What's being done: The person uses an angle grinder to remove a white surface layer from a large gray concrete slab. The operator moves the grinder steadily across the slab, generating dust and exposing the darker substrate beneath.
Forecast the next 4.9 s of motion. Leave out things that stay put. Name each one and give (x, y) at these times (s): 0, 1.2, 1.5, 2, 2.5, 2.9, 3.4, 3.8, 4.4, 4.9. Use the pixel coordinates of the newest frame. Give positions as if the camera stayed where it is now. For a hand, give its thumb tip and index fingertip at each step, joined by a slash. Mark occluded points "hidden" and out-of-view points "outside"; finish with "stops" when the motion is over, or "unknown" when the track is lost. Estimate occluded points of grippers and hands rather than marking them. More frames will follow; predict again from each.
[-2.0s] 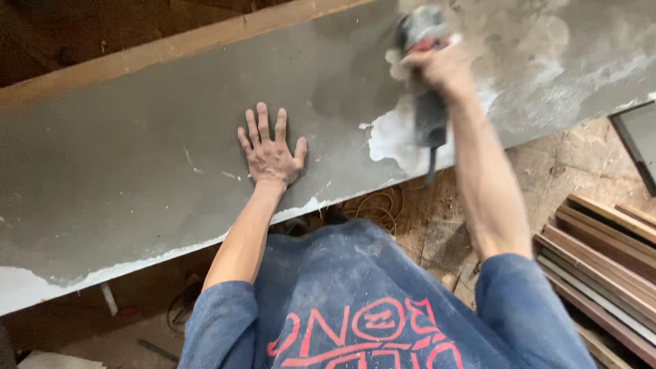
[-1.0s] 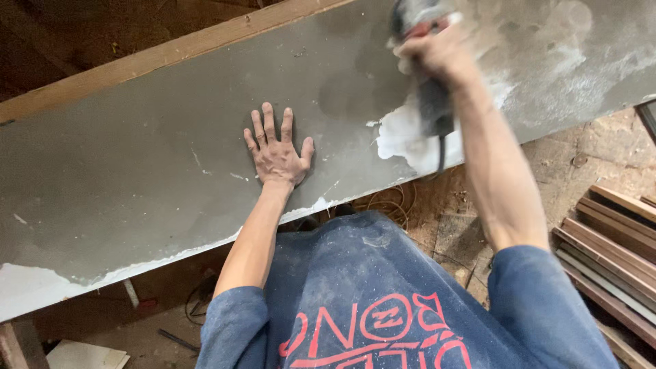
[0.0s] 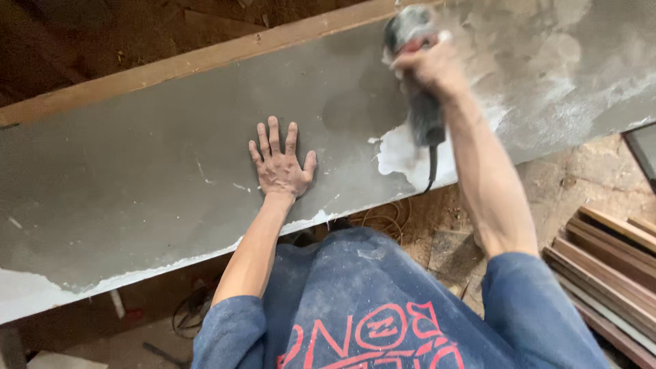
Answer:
gray and red angle grinder: (420, 74) (423, 56) (419, 56) (379, 70) (431, 62) (450, 70) (415, 70) (381, 79) (384, 65) (399, 63)
left hand: (313, 156)/(292, 122) (317, 158)/(296, 126) (316, 160)/(296, 126) (314, 161)/(294, 128) (310, 160)/(290, 128) (313, 158)/(293, 125) (317, 154)/(297, 122) (322, 154)/(301, 121) (326, 155)/(305, 123) (328, 154)/(308, 122)
right hand: (404, 58)/(416, 30) (394, 47)/(418, 30) (401, 39)/(426, 21) (348, 61)/(369, 44) (403, 49)/(420, 39) (419, 56)/(433, 48) (393, 54)/(412, 39) (347, 75)/(379, 50) (353, 61)/(376, 33) (369, 53)/(385, 33)

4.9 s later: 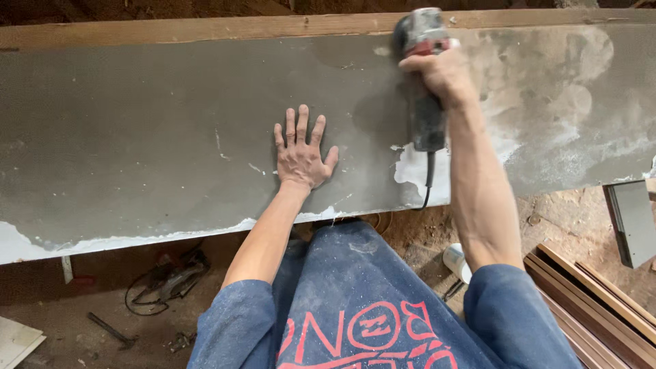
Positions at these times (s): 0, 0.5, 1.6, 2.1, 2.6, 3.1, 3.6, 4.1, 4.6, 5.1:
gray and red angle grinder: (424, 79) (374, 92) (434, 164) (412, 163) (408, 152) (392, 178) (399, 195) (367, 212) (406, 214) (371, 216)
left hand: (334, 152)/(321, 117) (331, 151)/(319, 116) (319, 140)/(307, 101) (321, 140)/(307, 103) (313, 138)/(300, 101) (300, 131)/(289, 96) (304, 124)/(291, 89) (299, 143)/(295, 111) (274, 148)/(268, 114) (272, 150)/(261, 114)
right hand: (399, 63)/(417, 47) (345, 83)/(377, 58) (411, 152)/(426, 147) (402, 149)/(422, 137) (393, 142)/(421, 133) (374, 171)/(389, 161) (388, 191)/(406, 177) (352, 206)/(387, 185) (392, 197)/(421, 192) (355, 207)/(389, 193)

